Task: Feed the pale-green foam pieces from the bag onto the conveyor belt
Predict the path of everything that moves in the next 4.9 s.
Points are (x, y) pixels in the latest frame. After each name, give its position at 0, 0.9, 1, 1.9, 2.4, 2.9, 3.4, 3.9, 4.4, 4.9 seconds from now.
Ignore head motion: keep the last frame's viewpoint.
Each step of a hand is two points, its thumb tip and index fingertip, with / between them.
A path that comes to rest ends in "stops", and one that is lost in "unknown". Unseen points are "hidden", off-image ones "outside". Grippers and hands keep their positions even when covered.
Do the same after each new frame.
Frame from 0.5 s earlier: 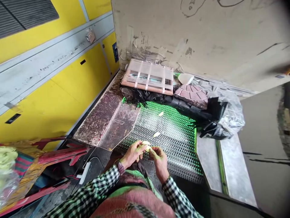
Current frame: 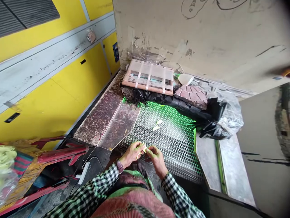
handful of pale-green foam pieces: (142, 148) (134, 145) (134, 145) (138, 137) (148, 147) (144, 144) (138, 144) (140, 145) (147, 147) (140, 144)
pale-green foam piece: hidden hidden hidden (152, 133) (157, 120) (157, 120) hidden hidden hidden hidden
pale-green foam piece: hidden hidden hidden hidden hidden hidden (157, 140) (145, 124) stops
left hand: (147, 144)/(144, 148) (137, 140)/(135, 145) (137, 140)/(135, 146) (143, 133)/(140, 138) (153, 143)/(149, 147) (148, 139)/(146, 144) (144, 138)/(144, 139) (142, 141)/(140, 135) (150, 146)/(148, 148) (145, 143)/(143, 142)
right hand: (148, 147)/(148, 150) (162, 114)/(164, 113) (162, 111)/(163, 111) (152, 132)/(153, 137) (154, 137)/(154, 141) (154, 148)/(153, 149) (157, 148)/(155, 149) (144, 148)/(144, 152) (152, 148)/(154, 148) (162, 149)/(163, 148)

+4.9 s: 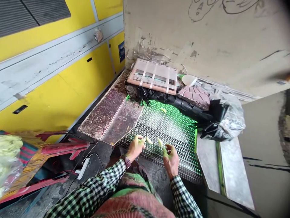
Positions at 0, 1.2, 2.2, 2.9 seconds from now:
left hand: (146, 140)/(144, 139) (143, 141)/(143, 138) (151, 139)/(152, 137) (114, 154)/(117, 153)
right hand: (162, 146)/(164, 146) (154, 142)/(154, 144) (149, 149)/(147, 147) (156, 141)/(156, 142)

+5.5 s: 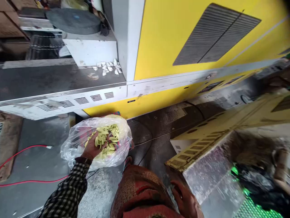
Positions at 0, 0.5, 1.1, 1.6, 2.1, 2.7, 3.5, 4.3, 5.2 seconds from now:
large handful of pale-green foam pieces: hidden hidden (96, 139) (185, 196) outside outside outside outside outside
right hand: (174, 189)/(170, 183) (172, 186)/(169, 178) (170, 191)/(167, 183) outside/(201, 206) outside outside outside outside outside

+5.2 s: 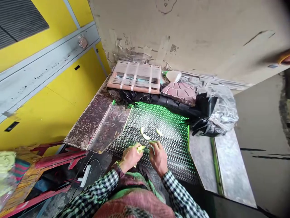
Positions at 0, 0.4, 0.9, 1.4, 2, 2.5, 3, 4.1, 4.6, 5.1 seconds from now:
large handful of pale-green foam pieces: (139, 150) (133, 151) (138, 151) (136, 152) (133, 150) (129, 146) (130, 141) (134, 148) (130, 148) (132, 148)
pale-green foam piece: hidden (149, 138) (151, 127) (151, 127) hidden hidden hidden hidden hidden hidden
left hand: (141, 151)/(142, 150) (140, 150)/(137, 154) (142, 153)/(140, 153) (141, 150)/(142, 153) (140, 148)/(139, 150) (134, 140)/(133, 143) (135, 137)/(133, 141) (136, 147)/(136, 148) (135, 147)/(134, 150) (138, 149)/(136, 151)
right hand: (150, 145)/(147, 141) (149, 134)/(149, 136) (144, 149)/(143, 152) (142, 147)/(143, 147) (145, 151)/(144, 149) (143, 141)/(142, 143) (135, 147)/(136, 149) (148, 147)/(144, 142) (145, 138)/(143, 138) (141, 133)/(142, 135)

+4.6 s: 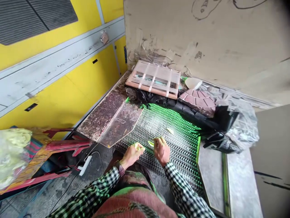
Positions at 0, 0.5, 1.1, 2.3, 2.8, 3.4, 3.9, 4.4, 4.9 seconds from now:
large handful of pale-green foam pieces: (139, 147) (140, 148) (144, 148) (141, 149) (146, 148) (145, 144) (140, 146) (143, 146) (142, 144)
pale-green foam piece: hidden hidden hidden hidden (151, 149) (161, 136) (161, 136) (161, 136) hidden
left hand: (145, 148)/(142, 151) (147, 151)/(144, 152) (149, 147)/(148, 149) (146, 145)/(144, 146) (151, 148)/(148, 146) (150, 142)/(149, 143) (144, 140)/(144, 138) (145, 138)/(146, 134) (143, 138)/(144, 133)
right hand: (155, 141)/(152, 140) (152, 135)/(152, 137) (151, 144)/(151, 149) (157, 147)/(155, 150) (155, 147)/(156, 152) (149, 151)/(149, 154) (151, 149)/(150, 151) (144, 151)/(145, 152) (156, 150)/(154, 151)

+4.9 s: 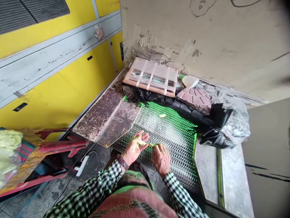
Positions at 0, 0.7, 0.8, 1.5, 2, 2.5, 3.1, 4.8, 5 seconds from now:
large handful of pale-green foam pieces: (140, 142) (144, 146) (144, 147) (141, 146) (139, 142) (144, 147) hidden hidden hidden
pale-green foam piece: hidden (151, 144) (154, 144) (161, 127) (161, 127) hidden hidden hidden hidden
left hand: (142, 136)/(143, 131) (147, 143)/(145, 143) (146, 143)/(145, 143) (145, 144)/(144, 140) (144, 139)/(143, 137) (148, 138)/(149, 139) (152, 144)/(154, 141) outside outside
right hand: (155, 148)/(153, 149) (153, 146)/(153, 149) (156, 146)/(156, 147) (154, 150)/(152, 149) (155, 145)/(155, 148) (148, 148)/(148, 151) (150, 148)/(149, 149) unknown

